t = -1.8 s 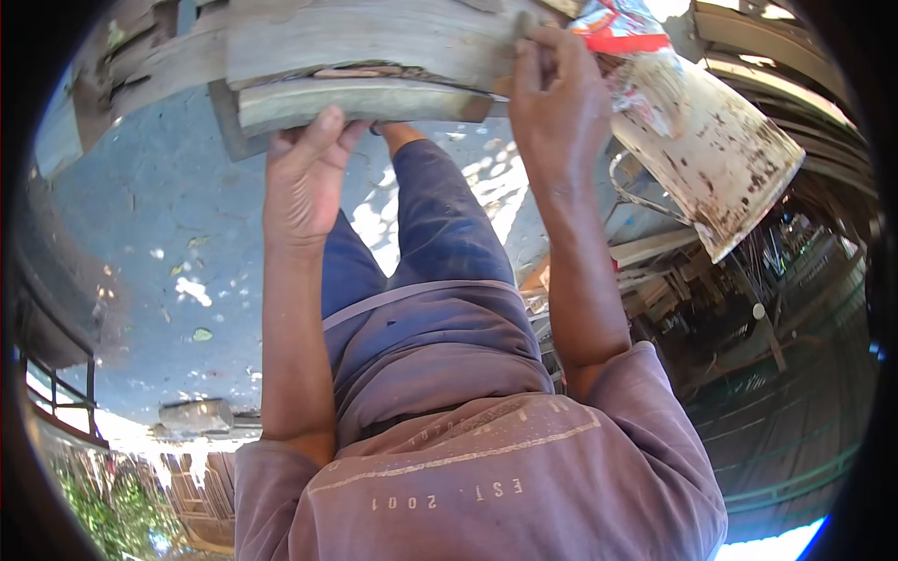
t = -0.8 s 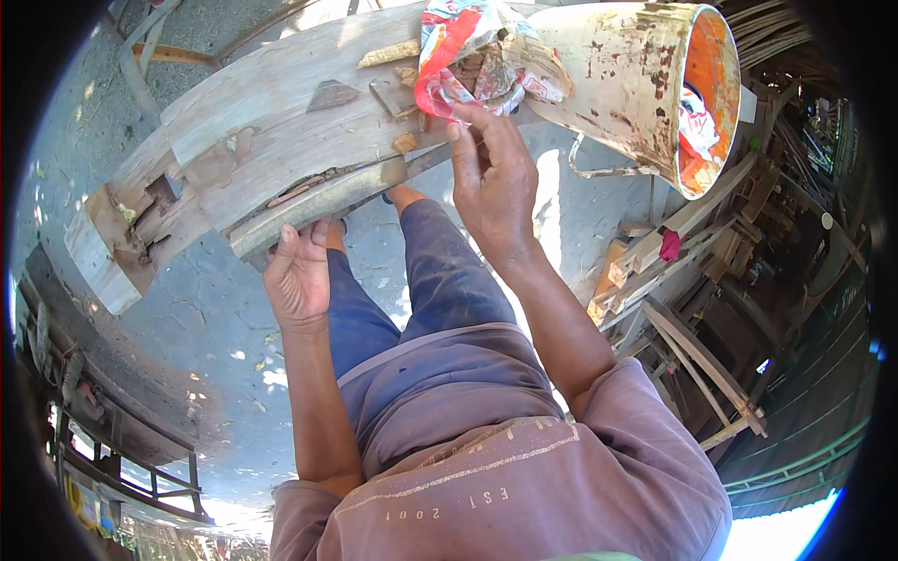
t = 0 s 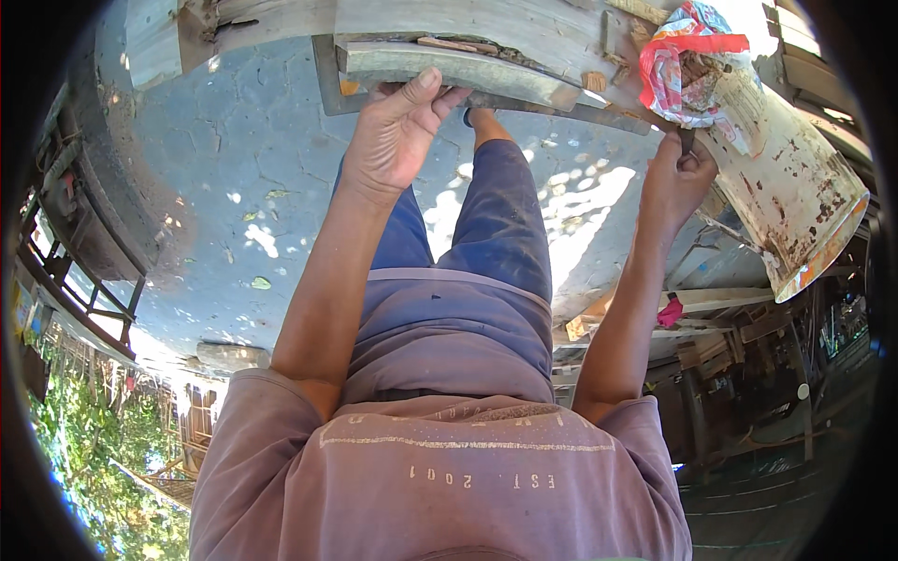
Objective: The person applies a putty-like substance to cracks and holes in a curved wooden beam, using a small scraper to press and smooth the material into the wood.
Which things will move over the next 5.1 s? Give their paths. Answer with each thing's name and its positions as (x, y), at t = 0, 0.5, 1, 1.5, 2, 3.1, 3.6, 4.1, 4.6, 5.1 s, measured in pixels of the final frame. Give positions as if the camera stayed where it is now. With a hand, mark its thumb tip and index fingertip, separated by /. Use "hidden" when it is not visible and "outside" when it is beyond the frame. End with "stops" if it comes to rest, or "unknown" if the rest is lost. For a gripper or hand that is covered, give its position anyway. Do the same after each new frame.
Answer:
dark-handled metal scraper: (686, 140) (681, 138) (620, 190) (547, 91) (519, 70) (551, 89) (564, 89) (524, 73) (504, 66) (508, 66)
right hand: (675, 138)/(682, 138) (668, 132)/(678, 131) (615, 232)/(608, 211) (564, 117)/(552, 75) (536, 104)/(524, 66) (570, 121)/(558, 82) (578, 117)/(569, 76) (542, 101)/(527, 62) (526, 106)/(505, 65) (529, 101)/(506, 63)

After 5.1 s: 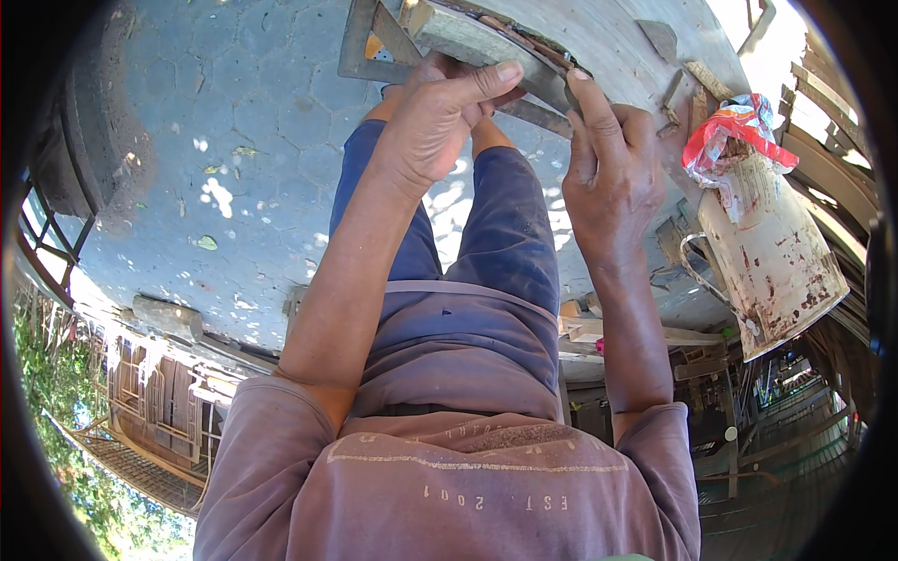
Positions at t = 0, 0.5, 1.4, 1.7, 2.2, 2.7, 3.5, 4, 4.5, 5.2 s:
dark-handled metal scraper: (568, 81) (554, 74) (576, 115) (550, 81) (561, 80) (589, 102) (574, 81) (627, 110) (616, 117) (611, 134)
right hand: (574, 122)/(571, 79) (561, 119)/(561, 72) (580, 150)/(585, 112) (549, 113)/(554, 67) (564, 108)/(568, 65) (597, 128)/(597, 86) (585, 110)/(585, 71) (636, 140)/(637, 101) (615, 143)/(625, 111) (611, 165)/(621, 131)

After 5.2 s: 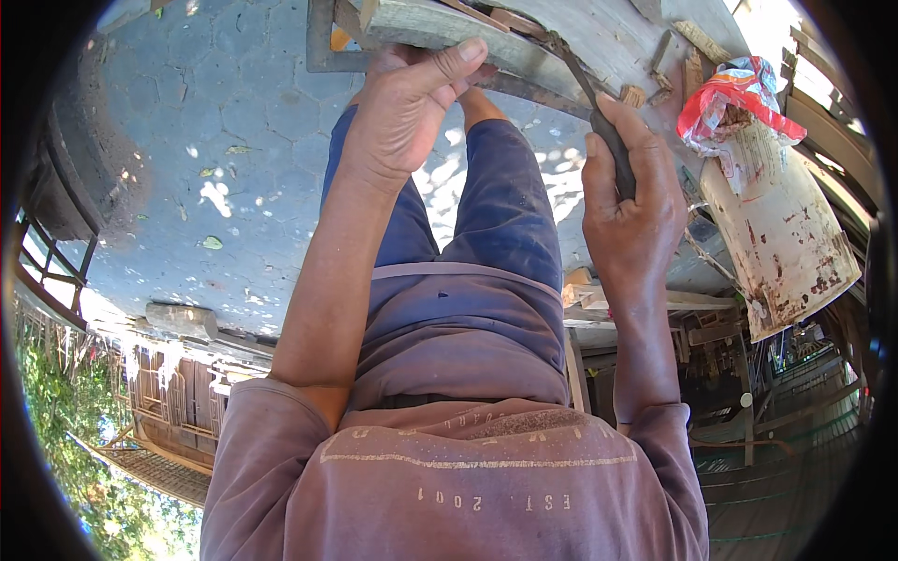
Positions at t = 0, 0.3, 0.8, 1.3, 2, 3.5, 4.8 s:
dark-handled metal scraper: (593, 107) (573, 89) (576, 84) (567, 82) (586, 92) (581, 85) (610, 73)
right hand: (596, 140)/(605, 103) (581, 124)/(587, 80) (586, 118)/(586, 78) (570, 117)/(578, 72) (589, 123)/(594, 83) (583, 112)/(589, 72) (568, 79)/(580, 67)

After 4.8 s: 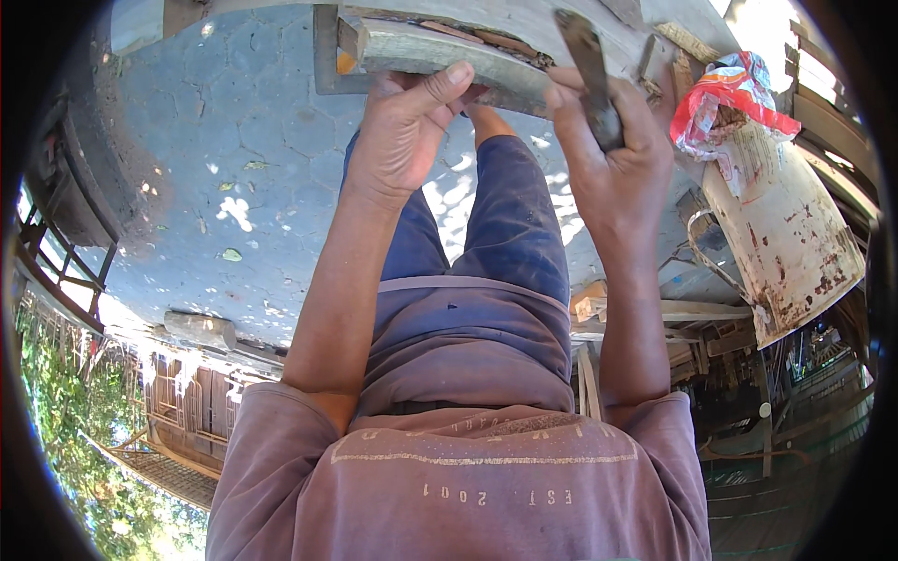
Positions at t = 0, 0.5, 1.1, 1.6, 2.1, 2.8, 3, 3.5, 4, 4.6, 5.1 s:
dark-handled metal scraper: (595, 84) (566, 94) (534, 91) (517, 18) (462, 16) (575, 23) (468, 19) (409, 56) (407, 40) (655, 24) (656, 52)
thin wood sliver: (450, 32) (450, 32) (450, 32) (450, 32) (450, 32) (450, 32) (450, 32) (363, 13) (459, 10) (574, 32) (573, 59)
left hand: (460, 66)/(453, 26) (468, 72)/(461, 35) (461, 73)/(460, 36) (467, 75)/(461, 38) (460, 80)/(456, 39) (466, 77)/(464, 36) (462, 75)/(458, 35) (450, 80)/(438, 34) (437, 83)/(432, 43) (462, 74)/(458, 34) (460, 68)/(459, 32)
right hand: (553, 94)/(567, 81) (564, 112)/(576, 94) (523, 110)/(532, 79) (476, 42)/(494, 8) (450, 42)/(470, 20) (519, 40)/(530, 22) (459, 44)/(452, 5) (439, 38)/(429, 26) (462, 82)/(466, 61) (604, 23)/(599, 9) (603, 51)/(604, 40)

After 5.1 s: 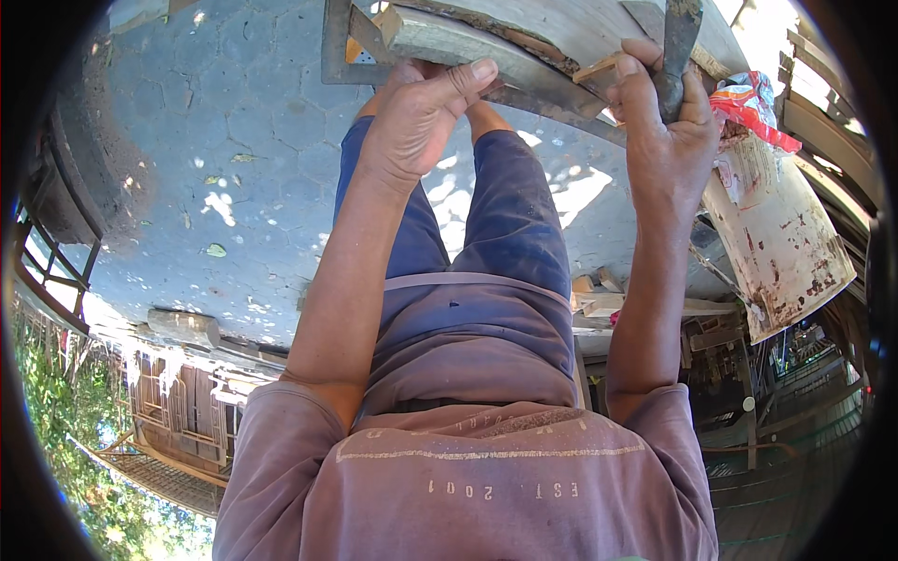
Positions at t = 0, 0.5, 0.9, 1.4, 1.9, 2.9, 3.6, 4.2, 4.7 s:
dark-handled metal scraper: (672, 66) (654, 97) (654, 97) (619, 80) (681, 75) (632, 131) (657, 55) stops
thin wood sliver: (598, 67) (581, 77) (583, 76) (548, 65) (621, 43) (614, 41) stops
left hand: (484, 66)/(481, 29) (477, 61)/(471, 18) (478, 58)/(472, 15) (479, 58)/(476, 17) (478, 60)/(475, 17) (470, 61)/(461, 14) (475, 56)/(475, 15) (478, 54)/(480, 18) (482, 56)/(483, 15)
right hand: (626, 63)/(627, 51) (608, 92)/(607, 93) (610, 91)/(608, 95) (579, 84)/(585, 88) (647, 66)/(652, 58) (620, 134)/(629, 114) (724, 149)/(736, 135) (711, 136)/(720, 127) (712, 133)/(720, 126)

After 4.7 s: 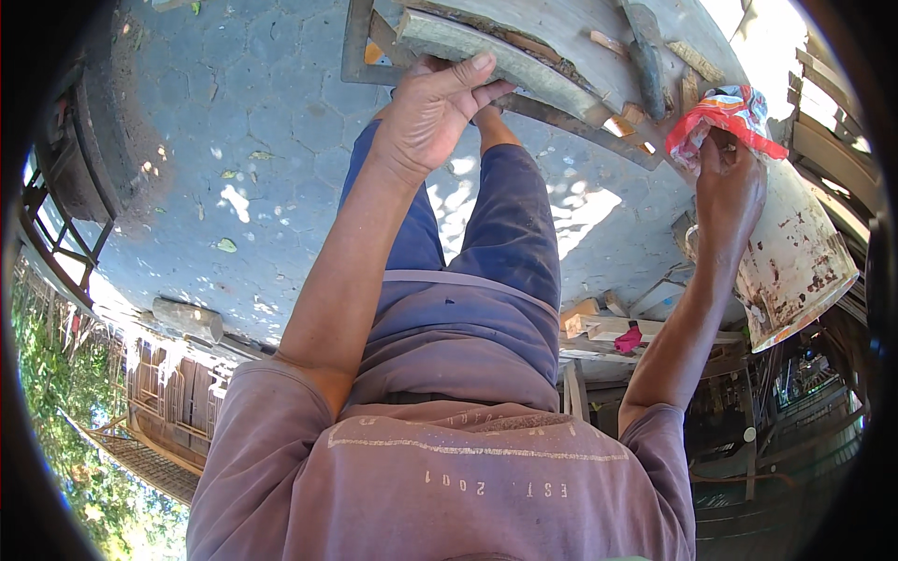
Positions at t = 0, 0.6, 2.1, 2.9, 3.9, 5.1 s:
dark-handled metal scraper: (645, 52) (645, 52) (645, 52) (645, 52) (618, 94) (546, 90)
lump of brown putty: hidden hidden (724, 158) (534, 52) (512, 38) (512, 38)
right hand: (710, 139)/(719, 133) (714, 134)/(724, 133) (720, 165)/(732, 151) (546, 67)/(547, 31) (608, 121)/(618, 79) (570, 147)/(556, 98)

